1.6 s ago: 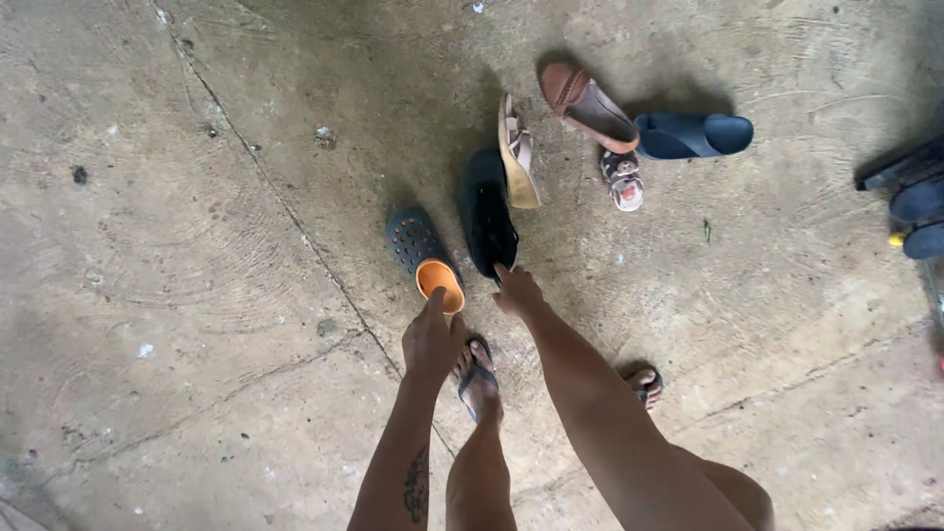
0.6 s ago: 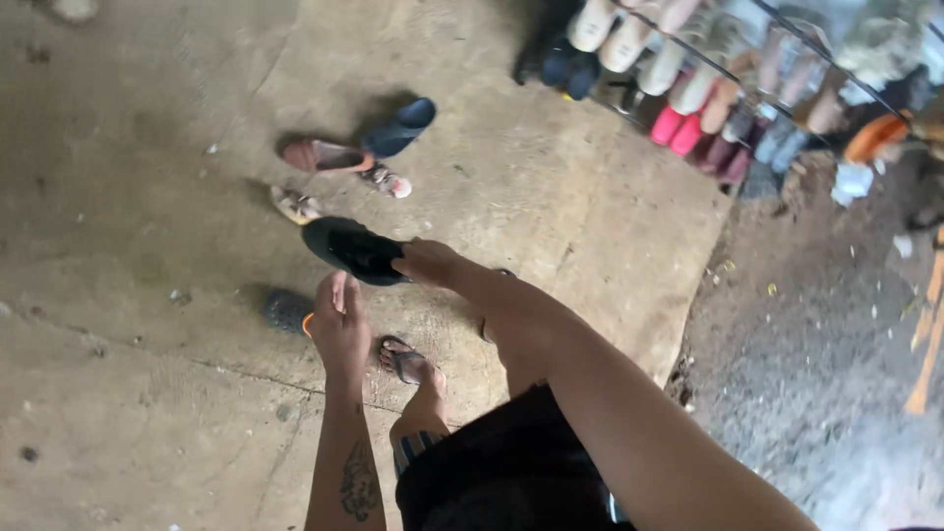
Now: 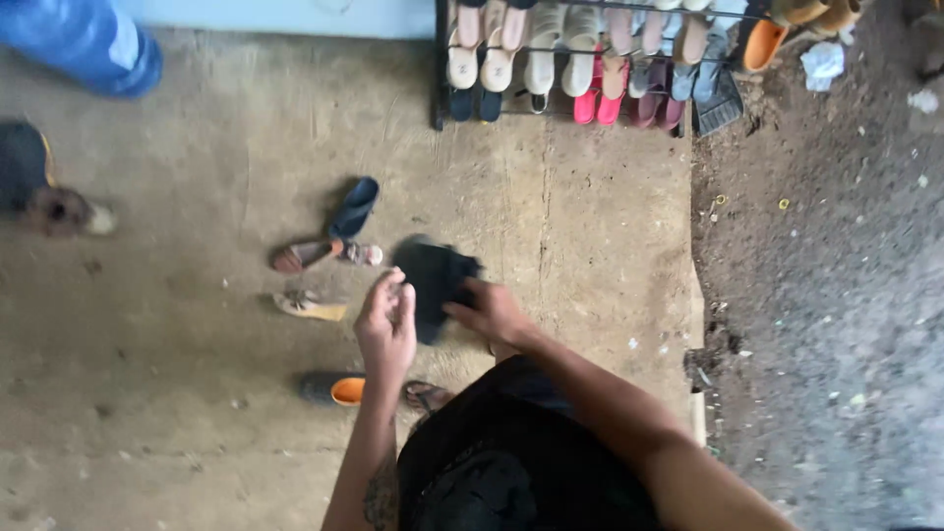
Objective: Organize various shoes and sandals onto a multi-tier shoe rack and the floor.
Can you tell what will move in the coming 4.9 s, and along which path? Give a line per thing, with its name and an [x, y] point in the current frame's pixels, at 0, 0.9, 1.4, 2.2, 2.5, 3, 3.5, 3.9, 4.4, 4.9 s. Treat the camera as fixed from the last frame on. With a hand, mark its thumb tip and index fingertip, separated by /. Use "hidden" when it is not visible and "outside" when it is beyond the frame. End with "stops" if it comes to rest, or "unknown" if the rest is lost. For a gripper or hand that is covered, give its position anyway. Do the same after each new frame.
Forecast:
black lace-up boot: [434, 283] [616, 108] outside outside outside outside outside outside outside outside
left hand: [408, 289]/[398, 274] [596, 142]/[588, 106] [701, 81]/outside outside outside outside outside outside outside outside
right hand: [448, 312]/[459, 302] [606, 188]/[625, 164] [708, 82]/[732, 60] outside outside outside outside outside outside outside

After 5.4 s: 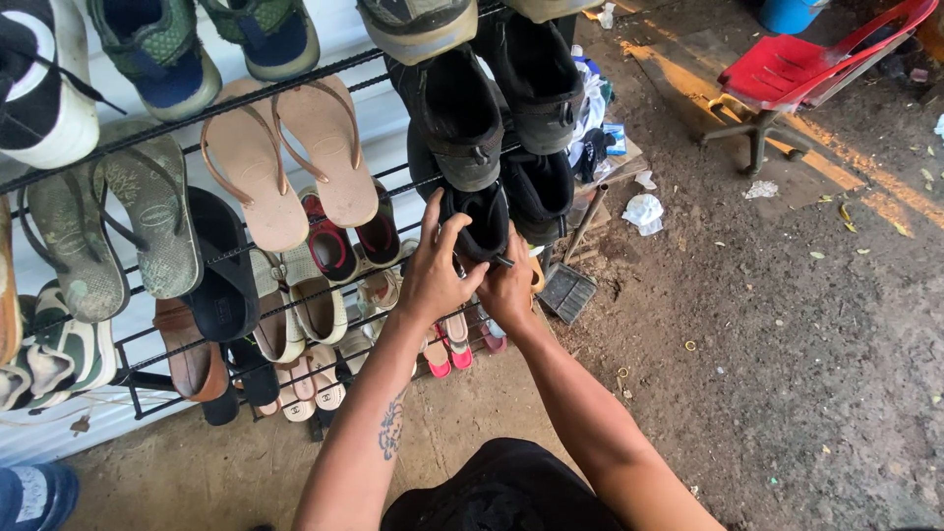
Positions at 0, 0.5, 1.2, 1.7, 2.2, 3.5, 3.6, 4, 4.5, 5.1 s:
black lace-up boot: [468, 211] [467, 208] [458, 215] [457, 216] [458, 215] [495, 223] [495, 223] [495, 223] [495, 223] hidden
left hand: [486, 266]/[467, 216] [486, 261]/[456, 202] [493, 258]/[422, 198] [490, 259]/[421, 194] [489, 260]/[420, 194] [367, 459]/[323, 444] [356, 507]/[311, 493] outside outside outside
right hand: [461, 257]/[501, 216] [460, 251]/[499, 209] [483, 276]/[509, 244] [483, 277]/[504, 243] [480, 277]/[503, 244] [416, 403]/[440, 354] [404, 435]/[428, 384] outside outside outside

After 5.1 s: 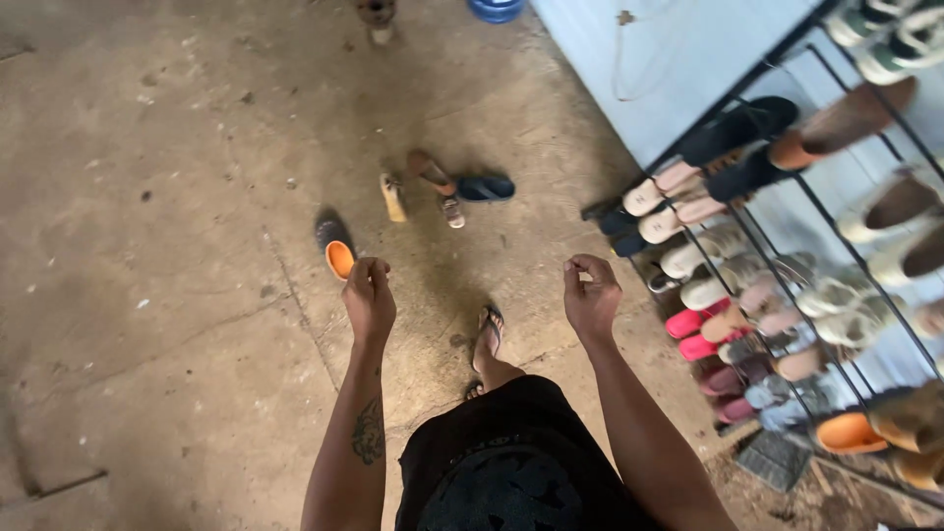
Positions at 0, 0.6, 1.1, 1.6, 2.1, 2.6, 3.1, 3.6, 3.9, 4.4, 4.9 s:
dark clog with orange lining: [336, 248] [336, 248] [336, 248] [336, 248] [336, 248] [333, 271] [336, 276] [335, 241] [348, 233] [398, 248] [512, 279]
left hand: [377, 262]/[382, 267] [298, 247]/[301, 242] [256, 260]/[240, 252] [283, 251]/[265, 232] [307, 270]/[291, 255] [313, 282]/[299, 269] [312, 280]/[299, 266] [332, 263]/[318, 255] [339, 257]/[331, 242] [373, 267]/[376, 259] [483, 292]/[483, 279]
right hand: [569, 263]/[573, 259] [455, 226]/[456, 222] [351, 223]/[355, 211] [335, 235]/[338, 213] [344, 270]/[352, 253] [353, 274]/[353, 274] [352, 278]/[355, 278] [355, 247]/[353, 245] [365, 243]/[366, 247] [405, 273]/[416, 267] [505, 315]/[527, 309]

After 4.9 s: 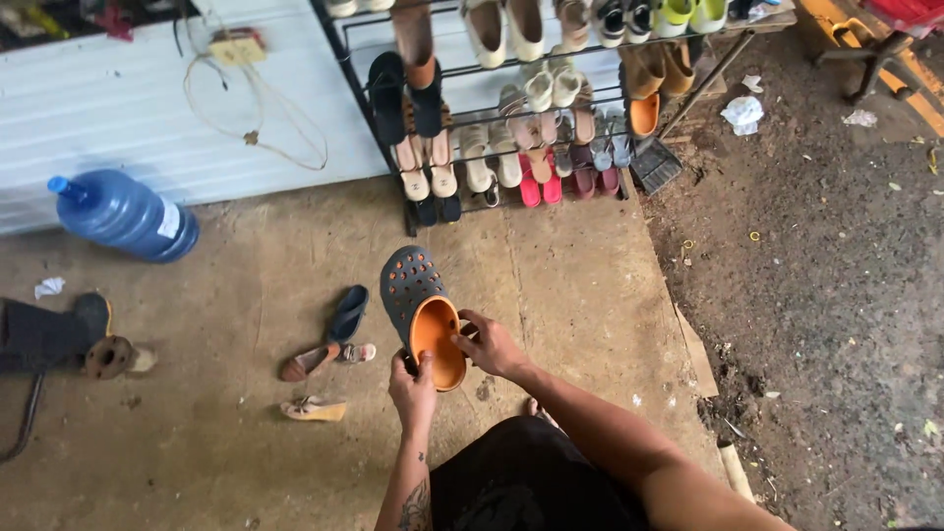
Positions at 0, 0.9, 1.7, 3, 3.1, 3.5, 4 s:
dark clog with orange lining: [425, 317] [555, 181] [564, 160] [612, 132] [617, 125] [629, 123] [629, 127]
pink sandal with silver straps: [518, 122] [518, 122] [518, 122] [518, 122] [518, 122] [518, 122] [535, 103]
left hand: [425, 351]/[413, 346] [538, 226]/[528, 226] [552, 198]/[543, 201] [560, 170]/[557, 166] [561, 167]/[559, 163] [547, 136]/[545, 133] [552, 123]/[520, 108]
right hand: [456, 338]/[460, 314] [571, 227]/[575, 217] [568, 214]/[585, 201] [622, 160]/[623, 159] [629, 152]/[629, 151] [639, 142]/[638, 144] [643, 143]/[644, 147]

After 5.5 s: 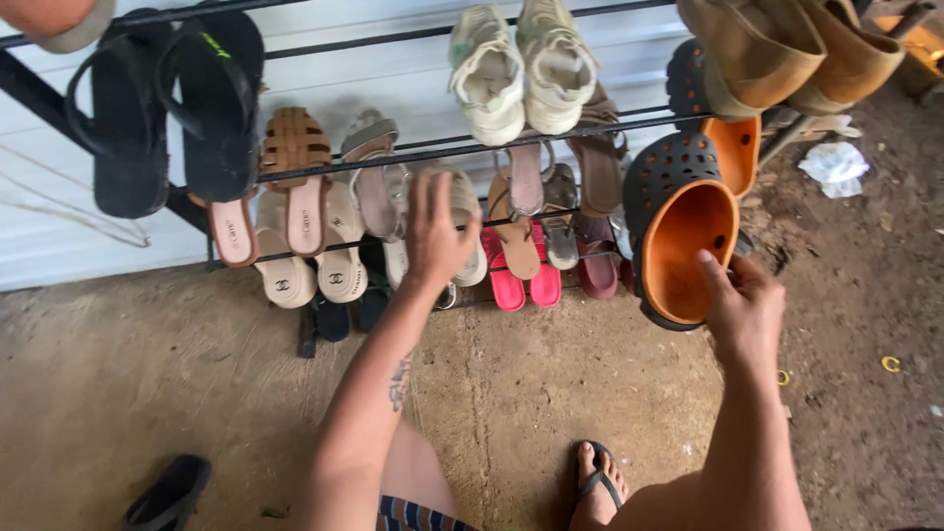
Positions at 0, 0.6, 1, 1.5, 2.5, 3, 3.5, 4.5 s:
dark clog with orange lining: [681, 230] [685, 235] [665, 229] [646, 228] [661, 224] [715, 227] [713, 234] [637, 201]
pink sandal with silver straps: [525, 170] [545, 148] [480, 139] [430, 152] [441, 151] [455, 147] stops
brown strappy sandal: [596, 159] [596, 159] [596, 159] [596, 159] [596, 159] [596, 159] [656, 111] [579, 147]
left hand: [473, 210]/[440, 171] [556, 187]/[518, 136] [492, 199]/[467, 147] [459, 209]/[436, 157] [476, 186]/[438, 141] [605, 191]/[574, 139] [627, 187]/[605, 120] [563, 198]/[514, 138]
right hand: [705, 258]/[706, 261] [709, 263]/[716, 257] [693, 255]/[696, 252] [672, 253]/[676, 249] [685, 247]/[690, 246] [741, 252]/[742, 248] [741, 260]/[751, 253] [666, 231]/[668, 216]

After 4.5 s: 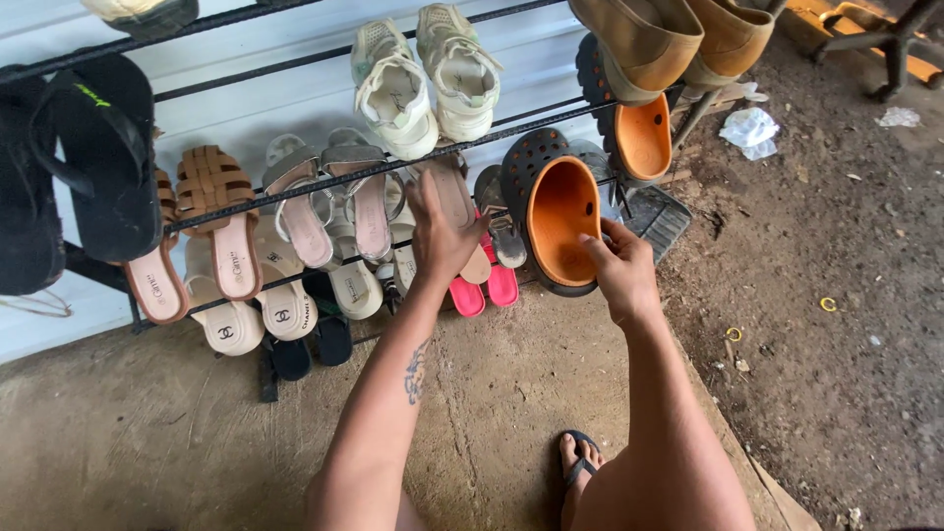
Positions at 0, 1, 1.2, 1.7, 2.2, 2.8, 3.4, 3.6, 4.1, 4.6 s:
dark clog with orange lining: [553, 209] [554, 123] [558, 121] [556, 115] [558, 117] [554, 119] [554, 119] [553, 122] [555, 118] [565, 112]
left hand: [485, 218]/[422, 169] [477, 233]/[417, 187] [475, 230]/[416, 186] [473, 230]/[415, 187] [470, 233]/[412, 189] stops
right hand: [586, 235]/[586, 219] [588, 159]/[595, 143] [554, 177]/[612, 139] [554, 196]/[576, 166] [556, 191]/[607, 163] [629, 179]/[654, 168] [619, 173]/[655, 155] [554, 202]/[593, 168] [558, 193]/[587, 190] [567, 191]/[596, 188]

